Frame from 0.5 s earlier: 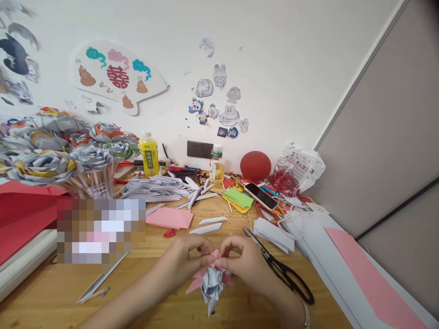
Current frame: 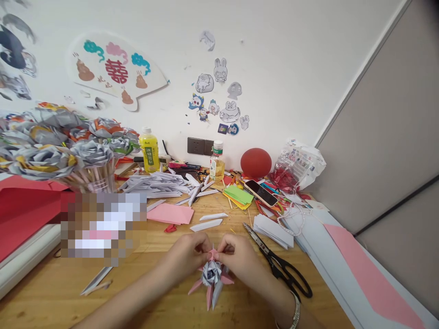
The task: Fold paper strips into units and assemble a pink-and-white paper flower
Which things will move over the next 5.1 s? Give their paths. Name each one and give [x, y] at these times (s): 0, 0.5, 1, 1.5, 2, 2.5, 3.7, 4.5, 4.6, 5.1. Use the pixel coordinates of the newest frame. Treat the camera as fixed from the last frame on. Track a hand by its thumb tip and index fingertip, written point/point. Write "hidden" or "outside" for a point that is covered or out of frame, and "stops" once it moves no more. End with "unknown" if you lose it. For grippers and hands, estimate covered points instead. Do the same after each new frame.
pink-and-white paper flower: [212, 271] [213, 274] [212, 272] [211, 270] [207, 274] [206, 271] [203, 268] [218, 253] [218, 252] [220, 249]
left hand: [214, 255]/[208, 259] [216, 259]/[209, 256] [218, 246]/[207, 255] [215, 242]/[206, 252] [212, 244]/[205, 256] [208, 243]/[202, 253] [206, 239]/[200, 250] [215, 242]/[220, 241] [216, 242]/[220, 242] [216, 238]/[211, 240]
right hand: [213, 255]/[219, 257] [215, 257]/[217, 260] [211, 255]/[210, 261] [211, 259]/[205, 257] [207, 266]/[204, 267] [202, 275]/[207, 267] [210, 265]/[201, 263] [221, 239]/[218, 237] [221, 239]/[219, 238] [224, 233]/[222, 231]

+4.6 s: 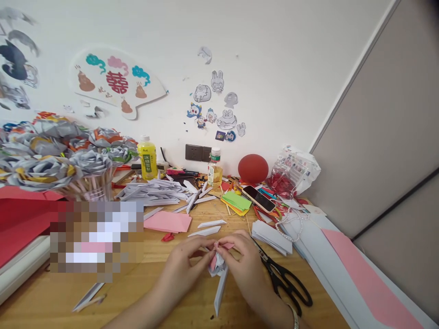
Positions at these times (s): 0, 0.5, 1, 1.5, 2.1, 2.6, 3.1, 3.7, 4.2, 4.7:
pink-and-white paper flower: [217, 261] [219, 258] [217, 261] [216, 258] [215, 258] [212, 285] [213, 283] [211, 278] [212, 281] [209, 275]
left hand: [214, 251]/[219, 250] [215, 246]/[210, 249] [215, 252]/[219, 244] [212, 251]/[212, 260] [211, 252]/[212, 255] [216, 269]/[207, 265] [212, 267]/[204, 269] [215, 255]/[211, 261] [214, 255]/[205, 263] [212, 251]/[204, 259]
right hand: [220, 248]/[217, 246] [223, 241]/[221, 239] [218, 247]/[217, 245] [218, 248]/[221, 254] [219, 250]/[219, 253] [208, 263]/[216, 266] [210, 264]/[218, 269] [212, 262]/[213, 269] [215, 269]/[207, 272] [219, 264]/[206, 266]

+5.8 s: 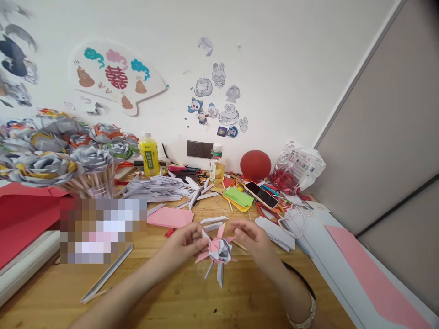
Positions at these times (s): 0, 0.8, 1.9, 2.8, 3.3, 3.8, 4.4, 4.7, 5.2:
pink-and-white paper flower: [219, 249] [217, 259] [214, 260] [214, 259] [214, 264] stops
left hand: [213, 239]/[203, 245] [219, 248]/[222, 250] [219, 242]/[216, 252] [214, 240]/[208, 249] [215, 244]/[207, 251] [212, 246]/[206, 250] [213, 245]/[205, 250] [214, 245]/[205, 250] [216, 246]/[210, 249]
right hand: [233, 230]/[228, 227] [218, 243]/[218, 243] [212, 246]/[220, 247] [214, 240]/[218, 245] [251, 193]/[256, 191] [259, 188]/[258, 186] [281, 200]/[271, 199] [281, 200]/[271, 199] [274, 197]/[265, 198]

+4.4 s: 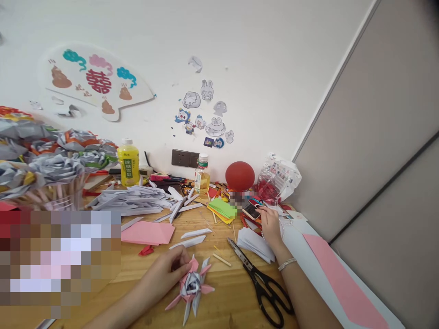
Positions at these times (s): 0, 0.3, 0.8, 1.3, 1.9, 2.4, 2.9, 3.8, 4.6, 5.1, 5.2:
pink-and-white paper flower: [191, 284] [191, 285] [191, 286] [191, 285] [191, 290] [191, 289] [186, 287] [183, 285] [198, 270] stops
left hand: [194, 263]/[185, 269] [195, 263]/[185, 269] [197, 264]/[191, 267] [198, 266]/[192, 271] [197, 273]/[189, 278] [198, 261]/[191, 275] [195, 255]/[183, 270] [191, 251]/[182, 266] [199, 260]/[200, 259] [194, 265]/[194, 263] [194, 265]/[195, 265]
right hand: [264, 212]/[255, 211] [264, 212]/[255, 211] [258, 209]/[249, 210] [194, 270]/[194, 268] [194, 273]/[194, 272] [192, 271]/[192, 276] [192, 275]/[186, 288] [189, 284]/[177, 284] [201, 253]/[197, 252] [199, 258]/[197, 257] [199, 258]/[198, 258]

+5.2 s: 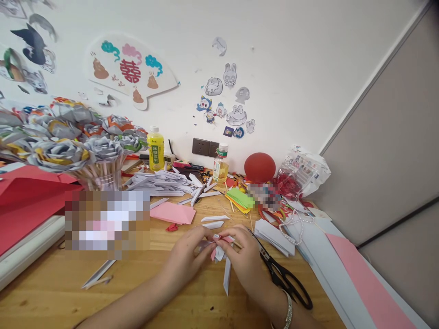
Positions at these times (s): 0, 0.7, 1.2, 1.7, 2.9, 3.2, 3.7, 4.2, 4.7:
pink-and-white paper flower: [217, 249] [214, 261] [214, 261] [213, 264] [208, 262] [206, 261] [212, 247] [216, 249] [216, 250]
left hand: [214, 244]/[215, 245] [220, 243]/[211, 249] [211, 247]/[210, 252] [214, 247]/[215, 241] [211, 239]/[203, 250] [210, 236]/[202, 247] [211, 229]/[205, 238] [216, 239]/[219, 234] [215, 242]/[218, 241]
right hand: [219, 239]/[218, 239] [215, 244]/[217, 245] [217, 245]/[218, 251] [214, 248]/[216, 253] [211, 260]/[202, 250] [210, 266]/[202, 253] [225, 235]/[219, 226] [219, 238]/[218, 232] [218, 237]/[221, 239]

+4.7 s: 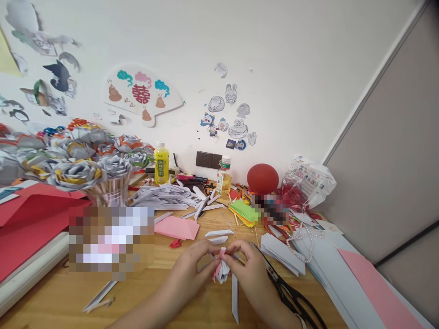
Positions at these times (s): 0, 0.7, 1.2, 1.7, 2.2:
pink-and-white paper flower: [222, 269] [219, 287] [219, 288] [216, 290] [213, 284]
left hand: [220, 260]/[223, 259] [223, 265]/[216, 272] [219, 268]/[213, 275] [223, 265]/[216, 267] [218, 257]/[211, 263]
right hand: [224, 255]/[226, 256] [220, 265]/[223, 269] [219, 271]/[221, 271] [217, 272]/[218, 280] [219, 275]/[210, 273]

